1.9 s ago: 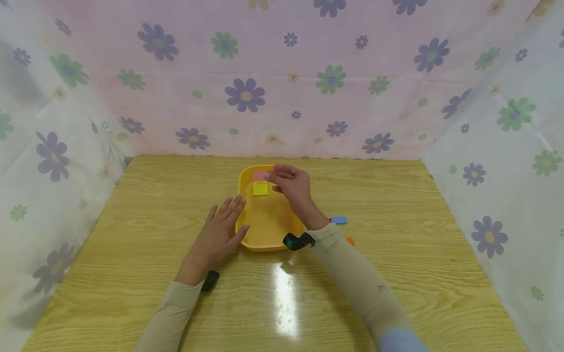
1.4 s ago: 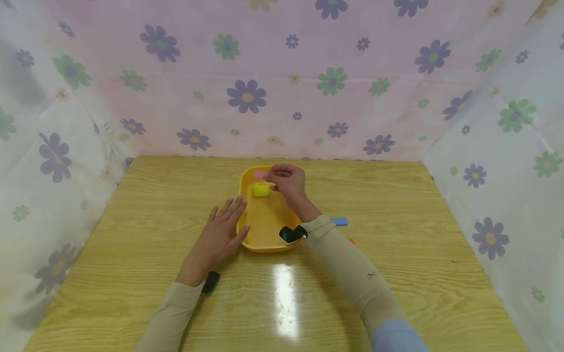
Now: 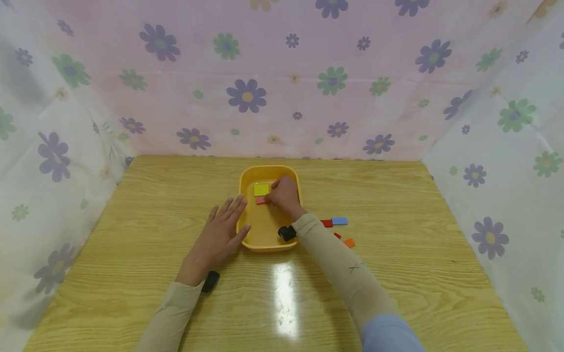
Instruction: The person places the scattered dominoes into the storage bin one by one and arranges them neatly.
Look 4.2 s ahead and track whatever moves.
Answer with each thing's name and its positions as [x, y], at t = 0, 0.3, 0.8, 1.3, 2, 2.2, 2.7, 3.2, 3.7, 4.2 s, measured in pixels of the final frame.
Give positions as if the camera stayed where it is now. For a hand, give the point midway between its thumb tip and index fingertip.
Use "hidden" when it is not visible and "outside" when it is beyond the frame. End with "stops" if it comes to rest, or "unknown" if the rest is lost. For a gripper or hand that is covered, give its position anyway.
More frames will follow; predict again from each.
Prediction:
right hand: [261, 194] [261, 194] [262, 193] [261, 194] [264, 187] [267, 180] [293, 180] [323, 197] [330, 211] [335, 219]

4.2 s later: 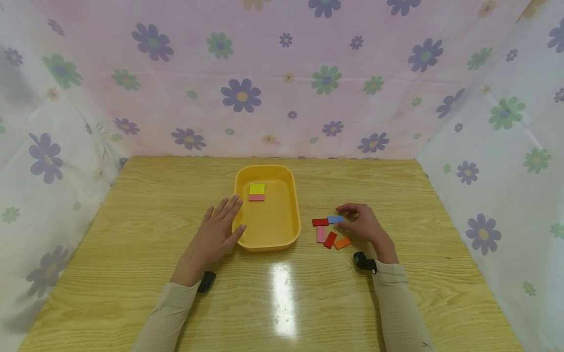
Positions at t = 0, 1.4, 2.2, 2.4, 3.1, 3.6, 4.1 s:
blue domino: [336, 219] [336, 221] [338, 221] [339, 222] [332, 223] [326, 232] [316, 239]
right hand: [331, 218] [330, 224] [332, 224] [332, 224] [330, 224] [325, 229] [314, 234]

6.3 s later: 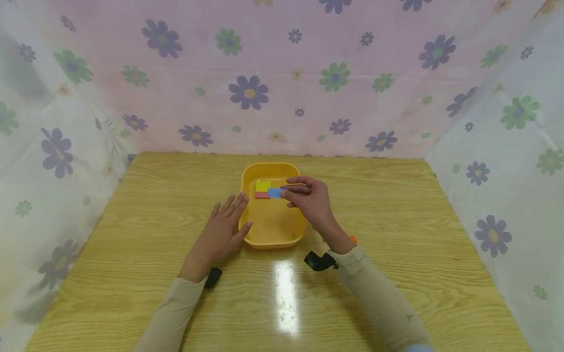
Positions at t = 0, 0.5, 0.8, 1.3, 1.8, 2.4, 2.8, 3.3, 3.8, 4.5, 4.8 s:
blue domino: [277, 194] [266, 182] [263, 179] [264, 181] [262, 196] stops
right hand: [278, 188] [267, 177] [264, 174] [262, 175] [261, 189] [267, 200] [265, 197] [265, 194] [264, 195] [268, 177] [281, 165]

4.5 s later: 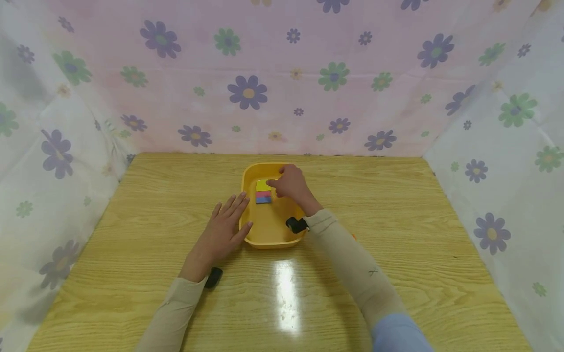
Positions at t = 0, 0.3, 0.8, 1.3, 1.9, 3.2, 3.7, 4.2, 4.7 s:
orange domino: [351, 239] [351, 239] [351, 239] [351, 239] [350, 241] [348, 243] [347, 248] [337, 252] [324, 251]
right hand: [267, 177] [281, 164] [322, 182] [334, 220] [344, 241] [344, 245] [342, 250] [332, 255] [321, 254]

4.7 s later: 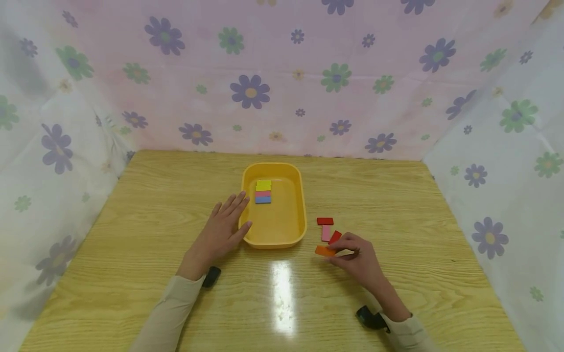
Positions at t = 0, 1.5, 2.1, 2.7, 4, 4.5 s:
orange domino: [325, 251] [284, 207] [273, 191] [264, 189] [263, 205] [262, 205]
right hand: [321, 255] [286, 205] [273, 185] [263, 183] [265, 203] [264, 200]

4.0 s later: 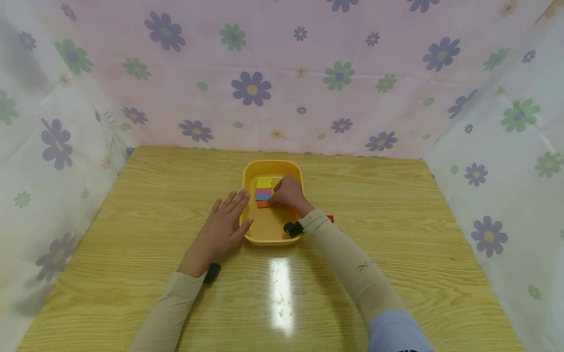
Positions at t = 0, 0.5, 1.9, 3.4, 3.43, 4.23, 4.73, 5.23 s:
right hand: [266, 201] [265, 198] [286, 173] [324, 217] [324, 217] [323, 221] stops

